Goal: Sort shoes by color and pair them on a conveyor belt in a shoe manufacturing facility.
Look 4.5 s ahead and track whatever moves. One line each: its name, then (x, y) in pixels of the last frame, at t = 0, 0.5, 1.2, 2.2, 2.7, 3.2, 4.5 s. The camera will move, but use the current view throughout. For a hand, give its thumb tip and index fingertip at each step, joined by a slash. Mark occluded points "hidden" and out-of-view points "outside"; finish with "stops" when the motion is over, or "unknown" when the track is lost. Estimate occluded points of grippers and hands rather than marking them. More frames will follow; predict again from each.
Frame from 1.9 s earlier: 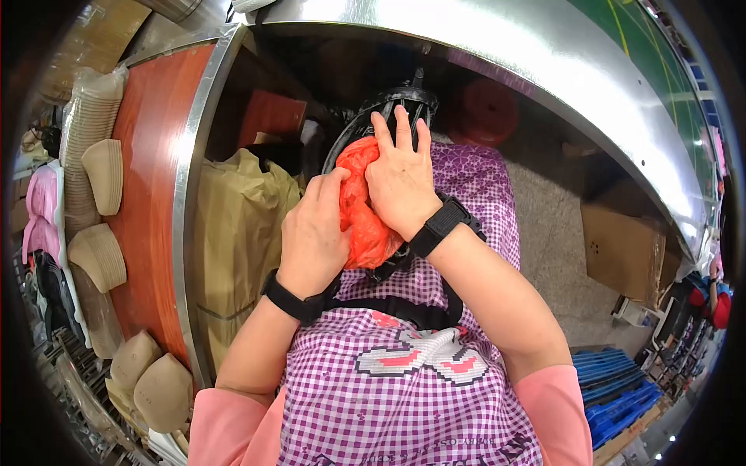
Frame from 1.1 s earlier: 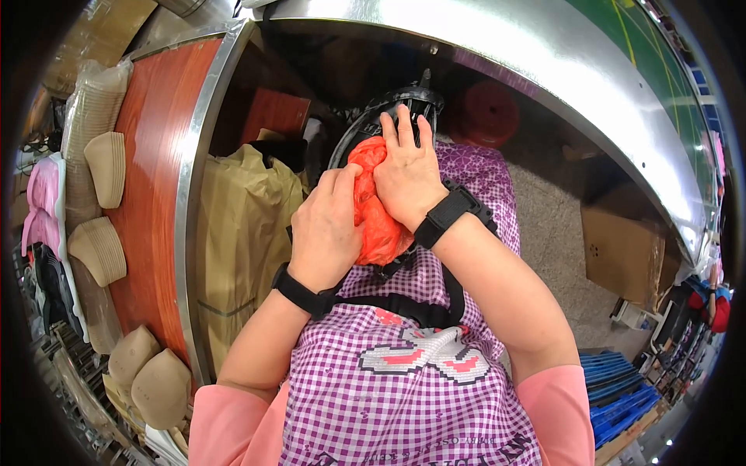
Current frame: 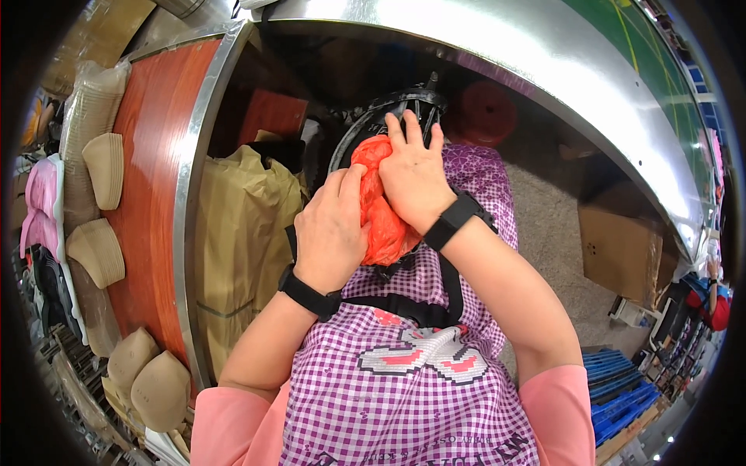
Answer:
red plastic bag: (380, 204) (392, 204) (397, 219) (376, 214) (382, 176) (393, 168) (376, 160)
left hand: (358, 215)/(358, 168) (355, 207)/(359, 164) (391, 245)/(382, 208) (385, 172)/(388, 167) (370, 204)/(367, 159) (384, 194)/(396, 178) (361, 192)/(358, 192)
right hand: (390, 176)/(391, 166) (425, 189)/(418, 171) outside (390, 243)/(392, 210) (399, 182)/(406, 149) (415, 131)/(432, 123) (393, 147)/(422, 135)

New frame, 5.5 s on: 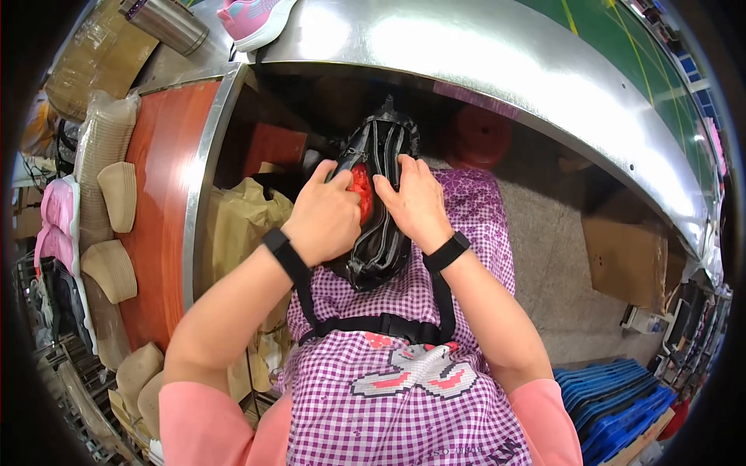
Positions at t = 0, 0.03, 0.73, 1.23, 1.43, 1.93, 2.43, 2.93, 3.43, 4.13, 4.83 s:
red plastic bag: (361, 192) (360, 189) (356, 212) (326, 205) (322, 206) (313, 209) (269, 178) (242, 159) (246, 158) (246, 152) hidden
black zippered handbag: (375, 198) (374, 198) (365, 200) (352, 198) (350, 199) (344, 197) (296, 186) (269, 157) (270, 158) (263, 150) (264, 150)
left hand: (353, 220)/(347, 218) (351, 219)/(346, 216) (340, 222)/(341, 177) (353, 213)/(316, 176) (330, 204)/(313, 198) (316, 226)/(318, 194) (279, 219)/(291, 207) (254, 168)/(247, 155) (247, 162)/(242, 162) (301, 162)/(306, 167) (234, 159)/(244, 152)
right hand: (379, 178)/(404, 162) (378, 177)/(404, 161) (368, 193)/(396, 163) (378, 175)/(370, 173) (372, 189)/(373, 171) (373, 186)/(374, 164) (566, 85)/(574, 68) (571, 94)/(580, 83) (572, 95)/(578, 89) (561, 88)/(571, 81) (567, 95)/(573, 92)

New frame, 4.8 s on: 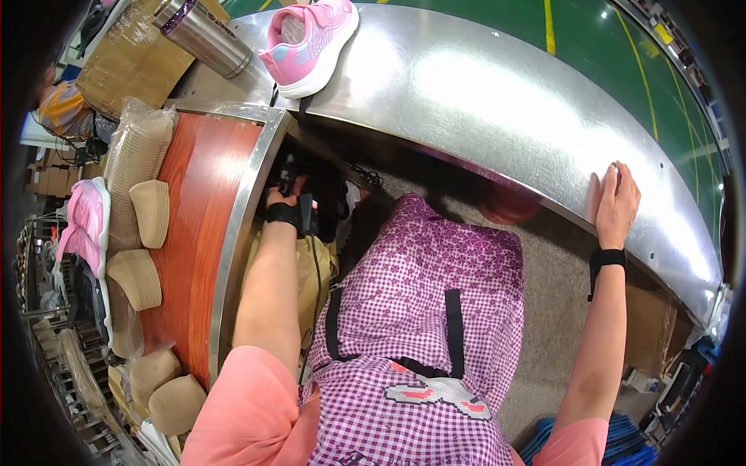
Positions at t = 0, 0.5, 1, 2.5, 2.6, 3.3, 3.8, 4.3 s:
left hand: (275, 181)/(285, 174) (280, 177)/(287, 177) (410, 266)/(389, 227) (467, 195)/(472, 199) (475, 188)/(482, 190) (424, 275)/(401, 272) (409, 259)/(411, 264) (390, 200)/(390, 207)
right hand: (612, 172)/(618, 166) (612, 171)/(618, 165) (603, 165)/(611, 159) (588, 201)/(604, 185) (587, 201)/(603, 185) (587, 200)/(593, 172) (582, 170)/(587, 147) (563, 152)/(560, 136)

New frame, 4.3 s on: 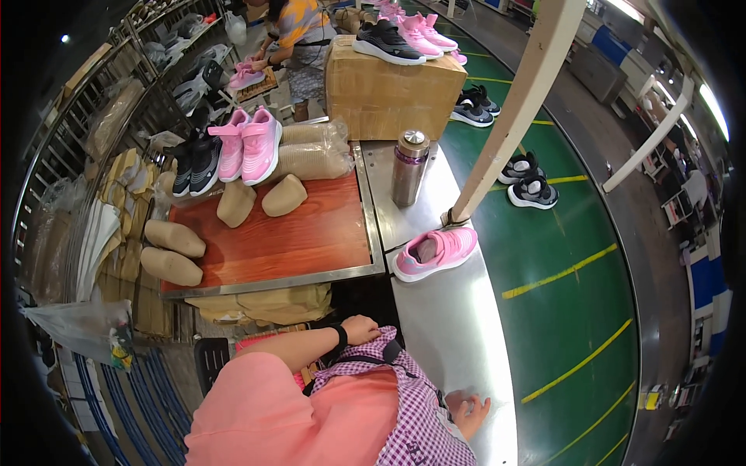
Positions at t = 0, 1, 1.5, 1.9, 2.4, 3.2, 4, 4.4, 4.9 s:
black sneaker with velcro strap: (533, 195) (533, 195) (537, 203) (539, 237) (505, 357) (489, 381) (496, 388) (494, 386) (491, 382)
black sneaker with velcro strap: (518, 169) (518, 169) (530, 177) (517, 221) (484, 330) (468, 348) stops
left hand: (378, 336)/(375, 336) (517, 231)/(527, 220) (513, 211)/(512, 195) (528, 254)/(517, 242) (460, 383)/(459, 369) (446, 410)/(446, 394) (471, 395)/(490, 393) (477, 394)/(487, 392) (463, 396)/(472, 397)
right hand: (464, 405)/(474, 398) (420, 426)/(425, 422) (389, 441)/(391, 438) (449, 423)/(452, 420) (465, 409)/(467, 404) (479, 394)/(458, 403) (493, 398)/(497, 393) (457, 395)/(482, 392) (463, 402)/(476, 393)

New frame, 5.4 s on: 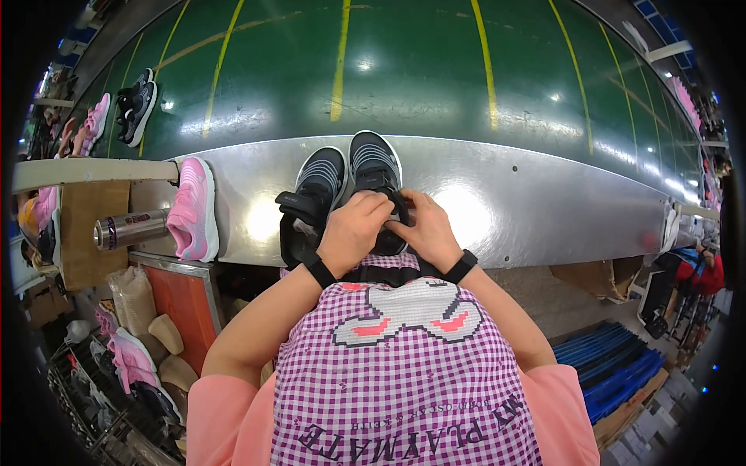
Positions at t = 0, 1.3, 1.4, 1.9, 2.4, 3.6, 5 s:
black sneaker with velcro strap: (377, 184) (377, 187) (378, 187) (378, 188) (377, 192) (376, 193) (458, 159)
black sneaker with velcro strap: (311, 203) (311, 203) (311, 203) (311, 203) (311, 203) (314, 201) (332, 197)
left hand: (384, 218)/(390, 202) (385, 224)/(396, 210) (386, 223)/(396, 210) (385, 222)/(397, 207) (383, 224)/(393, 211) (312, 238)/(309, 220) (319, 224)/(317, 200)
right hand: (393, 225)/(403, 193) (391, 217)/(402, 191) (393, 214)/(404, 188) (400, 179)/(405, 199) (405, 192)/(409, 211) (398, 221)/(402, 195) (360, 200)/(351, 177)

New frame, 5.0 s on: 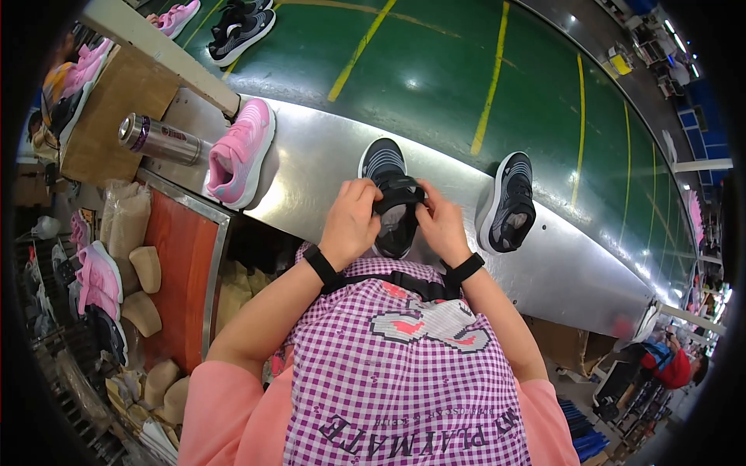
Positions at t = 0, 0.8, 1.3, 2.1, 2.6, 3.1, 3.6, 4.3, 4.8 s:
black sneaker with velcro strap: (390, 195) (387, 191) (389, 189) (410, 197) (413, 197) (424, 192) (431, 190) (420, 185) (432, 187)
left hand: (376, 214)/(385, 191) (403, 222)/(407, 213) (375, 176)/(371, 192) (403, 206)/(397, 223) (409, 211)/(393, 226) (396, 203)/(391, 213) (424, 216)/(436, 193) (426, 211)/(440, 205) (431, 221)/(444, 208)
right hand: (420, 207)/(417, 183) (415, 224)/(420, 185) (371, 242)/(390, 238) (403, 244)/(413, 249) (405, 242)/(416, 250) (408, 230)/(422, 235) (470, 248)/(470, 240) (413, 253)/(418, 224) (437, 259)/(443, 227)

